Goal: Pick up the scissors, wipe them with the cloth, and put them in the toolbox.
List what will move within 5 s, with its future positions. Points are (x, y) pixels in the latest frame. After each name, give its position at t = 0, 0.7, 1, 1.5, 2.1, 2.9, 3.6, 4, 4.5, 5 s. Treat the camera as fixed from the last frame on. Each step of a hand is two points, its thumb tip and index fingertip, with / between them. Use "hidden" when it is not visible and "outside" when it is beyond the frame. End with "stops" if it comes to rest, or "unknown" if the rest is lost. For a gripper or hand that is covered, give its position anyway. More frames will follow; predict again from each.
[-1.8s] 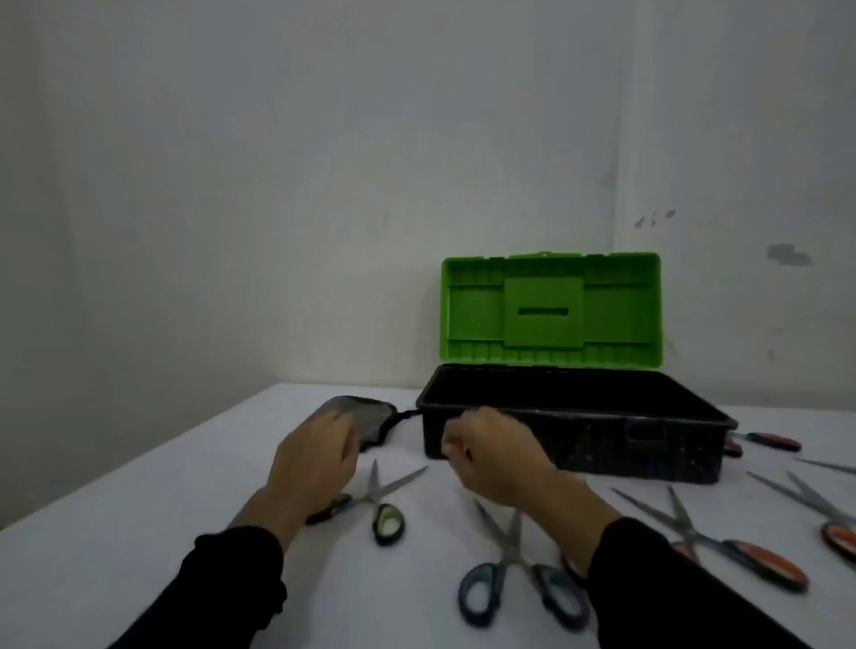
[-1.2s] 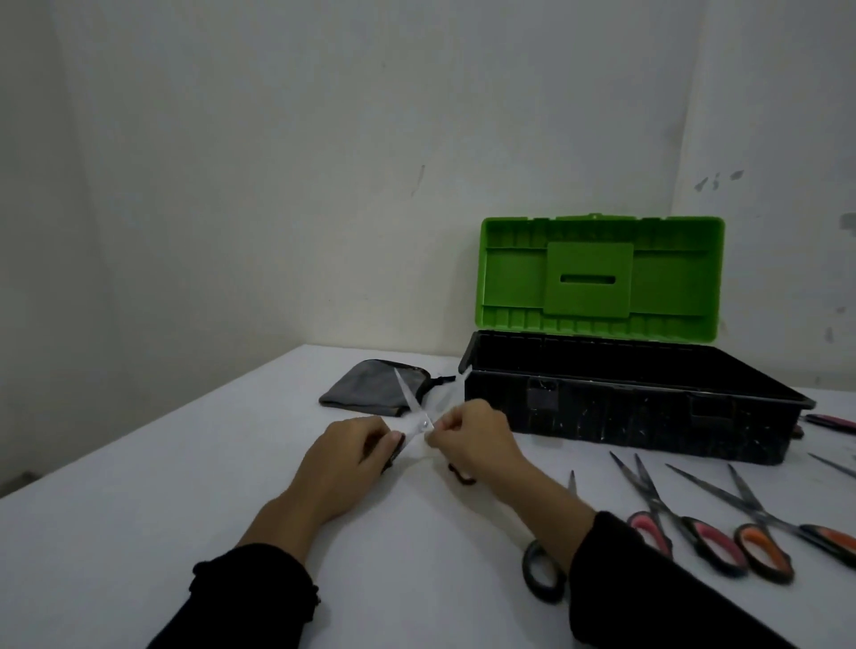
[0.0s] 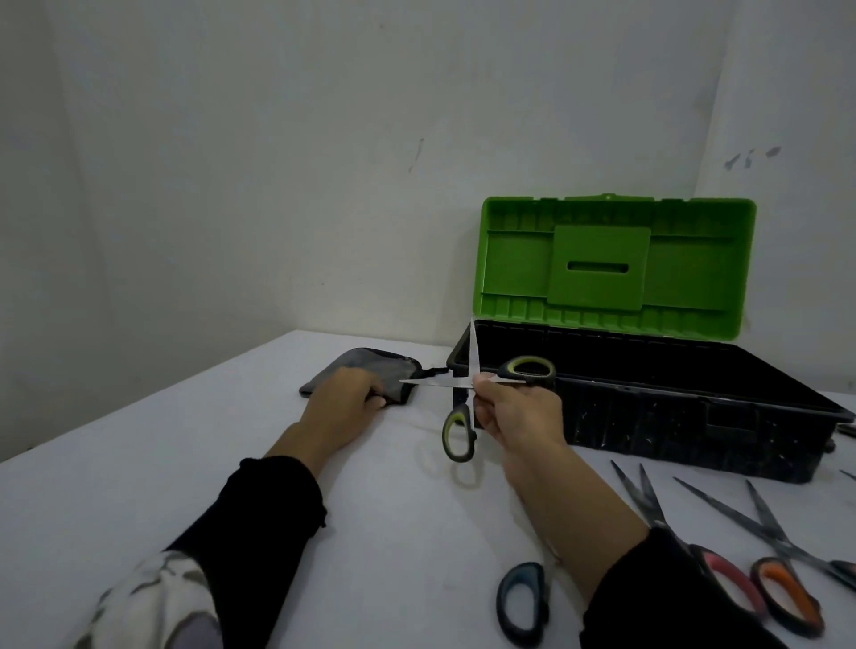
black and green-handled scissors: (472, 383) (494, 415) (485, 406) (470, 408) (487, 386) (505, 405) (489, 412) (481, 417) (498, 408) (505, 417)
gray cloth with black trim: (364, 371) (407, 430) (431, 473) (425, 478) (424, 474) (423, 450) (427, 479) (424, 485) (414, 480) (419, 474)
left hand: (380, 399)/(379, 398) (412, 447)/(417, 445) (446, 397)/(455, 404) (452, 412)/(450, 413) (441, 395)/(436, 401) (411, 354)/(405, 357) (456, 403)/(457, 396) (469, 412)/(465, 402) (442, 397)/(442, 398) (429, 390)/(433, 391)
right hand: (471, 380)/(476, 384) (499, 407)/(497, 408) (482, 405)/(487, 402) (469, 396)/(470, 394) (485, 379)/(488, 381) (504, 382)/(508, 403) (491, 397)/(499, 419) (485, 395)/(493, 424) (491, 385)/(502, 406) (507, 409)/(508, 415)

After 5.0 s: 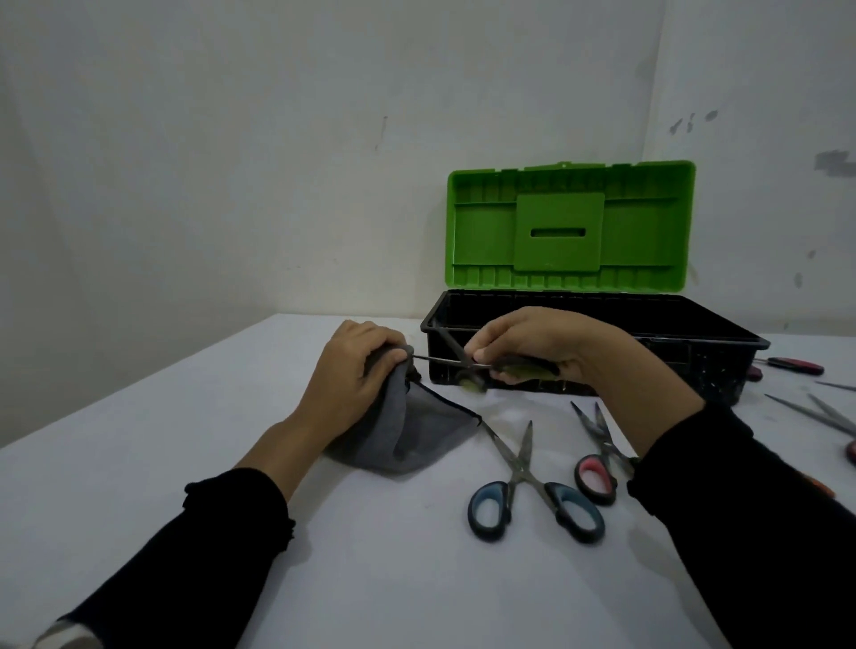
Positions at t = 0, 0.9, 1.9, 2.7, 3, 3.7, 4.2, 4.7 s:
black and green-handled scissors: (471, 365) (437, 350) (445, 337) (450, 356) (442, 363) (447, 364) (471, 363) (471, 313)
gray cloth with black trim: (399, 422) (399, 421) (398, 419) (407, 419) (402, 424) (401, 423) (395, 420) (416, 429)
left hand: (402, 347)/(406, 349) (421, 347)/(423, 338) (414, 342)/(404, 348) (431, 358)/(437, 337) (432, 361)/(429, 347) (432, 349)/(429, 348) (405, 345)/(405, 352) (413, 370)/(422, 369)
right hand: (473, 358)/(473, 362) (442, 343)/(443, 344) (451, 327)/(447, 330) (445, 331)/(456, 359) (437, 335)/(444, 369) (441, 338)/(455, 363) (469, 345)/(483, 355) (488, 292)/(508, 278)

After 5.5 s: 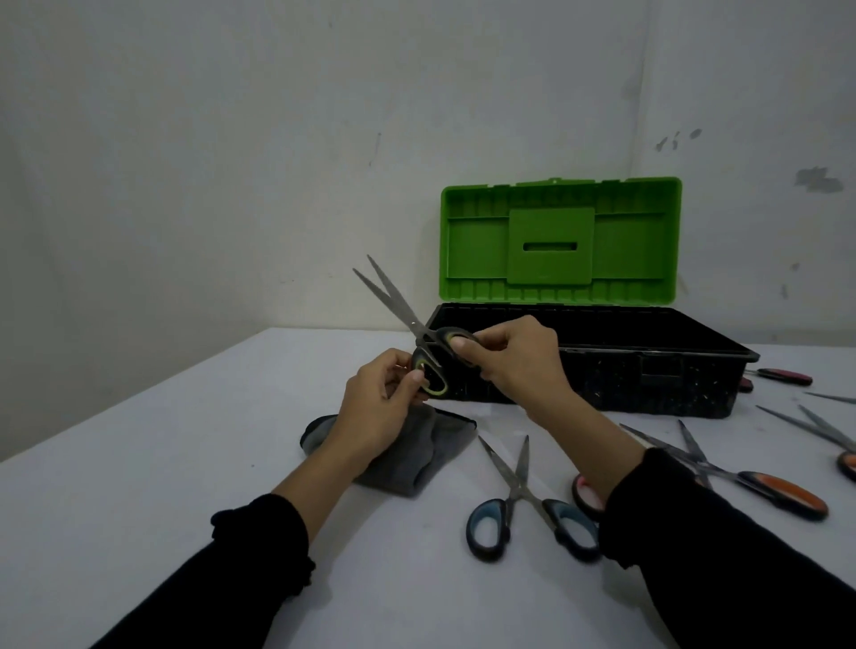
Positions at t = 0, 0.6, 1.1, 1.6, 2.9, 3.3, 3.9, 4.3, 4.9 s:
black and green-handled scissors: (423, 335) (429, 319) (492, 314) (511, 354) hidden hidden hidden hidden hidden
black and blue-handled scissors: (518, 488) (518, 488) (518, 488) (518, 488) (519, 447) (506, 375) (506, 381) (517, 388) (490, 402)
gray cloth with black trim: (407, 451) (407, 451) (407, 451) (407, 451) (407, 451) (407, 451) (408, 432) (412, 432) (441, 446)
left hand: (418, 368)/(425, 367) (425, 353)/(431, 351) (476, 407)/(474, 408) (475, 402)/(475, 408) (505, 482)/(494, 484) (456, 400)/(463, 395) (435, 424)/(431, 412) (435, 451)/(429, 445) (443, 405)/(467, 408)
right hand: (453, 335)/(459, 344) (451, 350)/(465, 344) (522, 316)/(527, 319) (523, 358)/(529, 345) (523, 449)/(529, 441) (524, 371)/(533, 359) (502, 373)/(517, 376) (511, 376)/(517, 384) (490, 387)/(496, 399)

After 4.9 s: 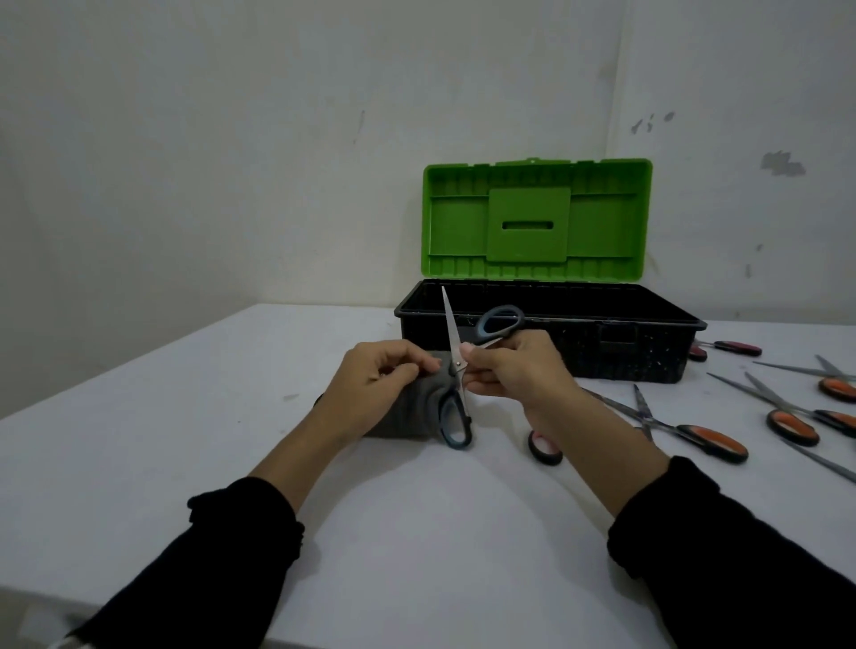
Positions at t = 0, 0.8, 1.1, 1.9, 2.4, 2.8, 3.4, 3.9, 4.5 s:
black and blue-handled scissors: (459, 364) (465, 346) (439, 342) (492, 325) (494, 360) (467, 363) (464, 362) (464, 357) (459, 352)
gray cloth with black trim: (412, 401) (405, 404) (412, 394) (407, 401) (398, 385) (417, 397) (418, 416) (420, 412) (419, 407)
left hand: (414, 365)/(436, 366) (407, 362)/(407, 364) (430, 356)/(427, 349) (409, 355)/(404, 353) (379, 317)/(378, 325) (424, 340)/(424, 345) (438, 370)/(444, 346) (446, 350)/(448, 349) (445, 352)/(445, 347)
right hand: (458, 349)/(464, 360) (467, 330)/(471, 342) (440, 337)/(440, 344) (498, 301)/(497, 322) (484, 331)/(493, 355) (454, 336)/(475, 360) (456, 338)/(470, 357) (457, 331)/(470, 350) (455, 332)/(465, 351)

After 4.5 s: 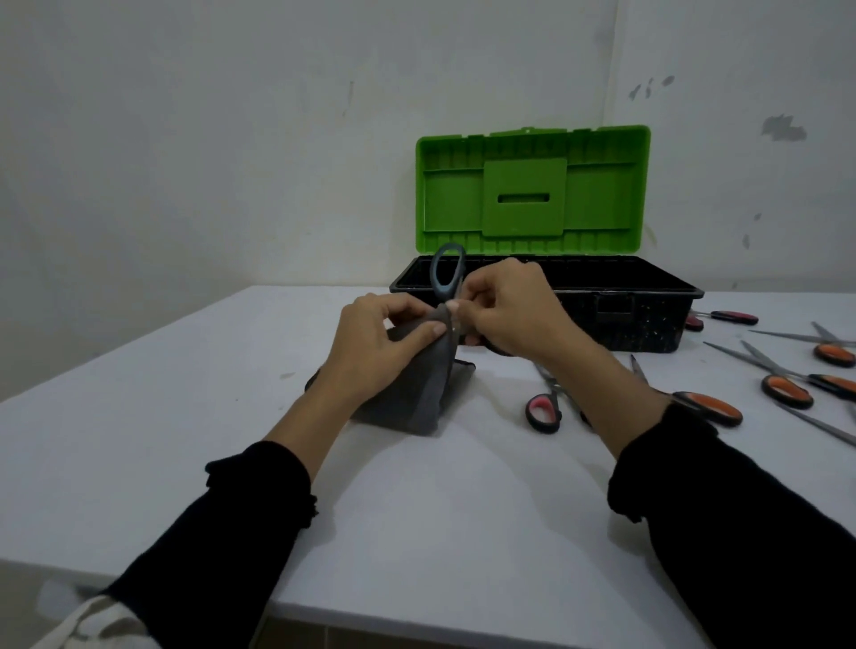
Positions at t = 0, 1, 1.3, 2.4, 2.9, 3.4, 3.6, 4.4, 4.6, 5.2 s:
black and blue-handled scissors: (455, 325) (477, 330) (454, 329) (437, 314) (435, 306) (497, 280) (499, 313) (466, 320) (460, 319) (458, 314)
gray cloth with black trim: (416, 381) (405, 375) (396, 374) (404, 385) (408, 379) (399, 370) (392, 359) (418, 379) stops
left hand: (441, 325)/(441, 319) (412, 313)/(411, 310) (391, 311)/(400, 322) (427, 320)/(421, 317) (427, 308)/(423, 316) (390, 296)/(389, 296) (377, 279)/(375, 268) (446, 328)/(441, 323) (457, 339)/(440, 327) (443, 324)/(437, 332)
right hand: (450, 304)/(461, 323) (482, 323)/(482, 317) (477, 317)/(462, 329) (435, 316)/(439, 315) (434, 305)/(436, 309) (494, 264)/(492, 280) (485, 296)/(495, 317) (458, 320)/(464, 339) (459, 316)/(462, 339) (456, 304)/(460, 331)

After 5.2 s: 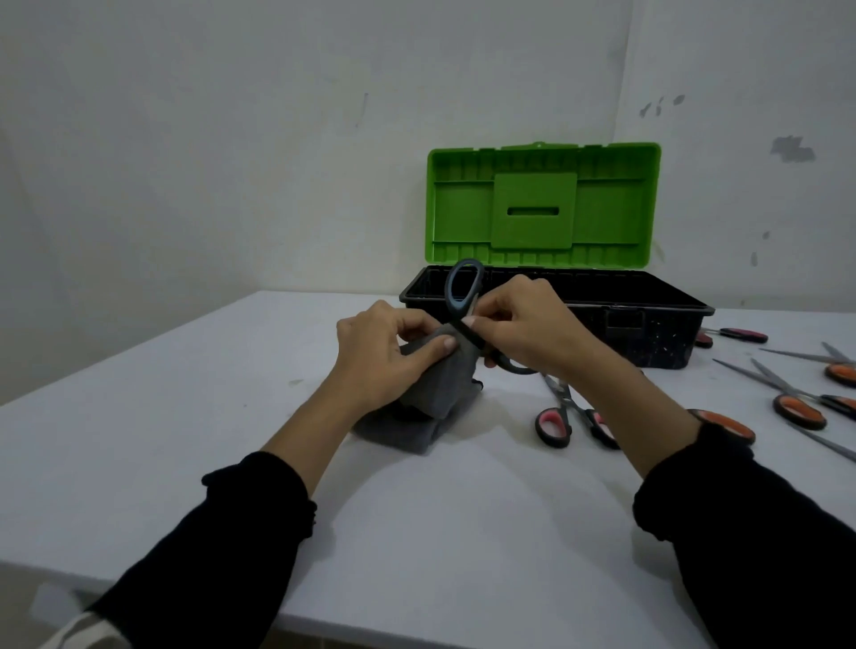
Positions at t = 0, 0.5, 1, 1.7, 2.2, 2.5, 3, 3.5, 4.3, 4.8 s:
black and blue-handled scissors: (469, 325) (498, 331) (511, 294) (450, 279) (443, 272) (468, 272) (497, 291) (503, 313) hidden hidden
black and pink-handled scissors: (564, 399) (564, 399) (564, 399) (564, 399) (564, 399) (564, 399) (564, 399) (564, 399) (614, 421) (580, 357)
gray cloth with black trim: (429, 391) (415, 389) (425, 407) (367, 393) stops
left hand: (455, 336)/(448, 343) (436, 329)/(424, 340) (439, 345)/(424, 340) (442, 320)/(448, 331) (438, 306)/(443, 307) (448, 321)/(458, 314) (507, 377)/(507, 374) (510, 374)/(511, 368) (529, 406)/(520, 421) (484, 367)/(485, 368)
right hand: (467, 316)/(471, 343) (501, 309)/(505, 326) (518, 285)/(528, 283) (489, 301)/(481, 312) (457, 310)/(469, 308) (485, 307)/(496, 315) (529, 292)/(531, 295) (524, 309)/(524, 308) (568, 406)/(585, 396) (555, 337)/(554, 337)

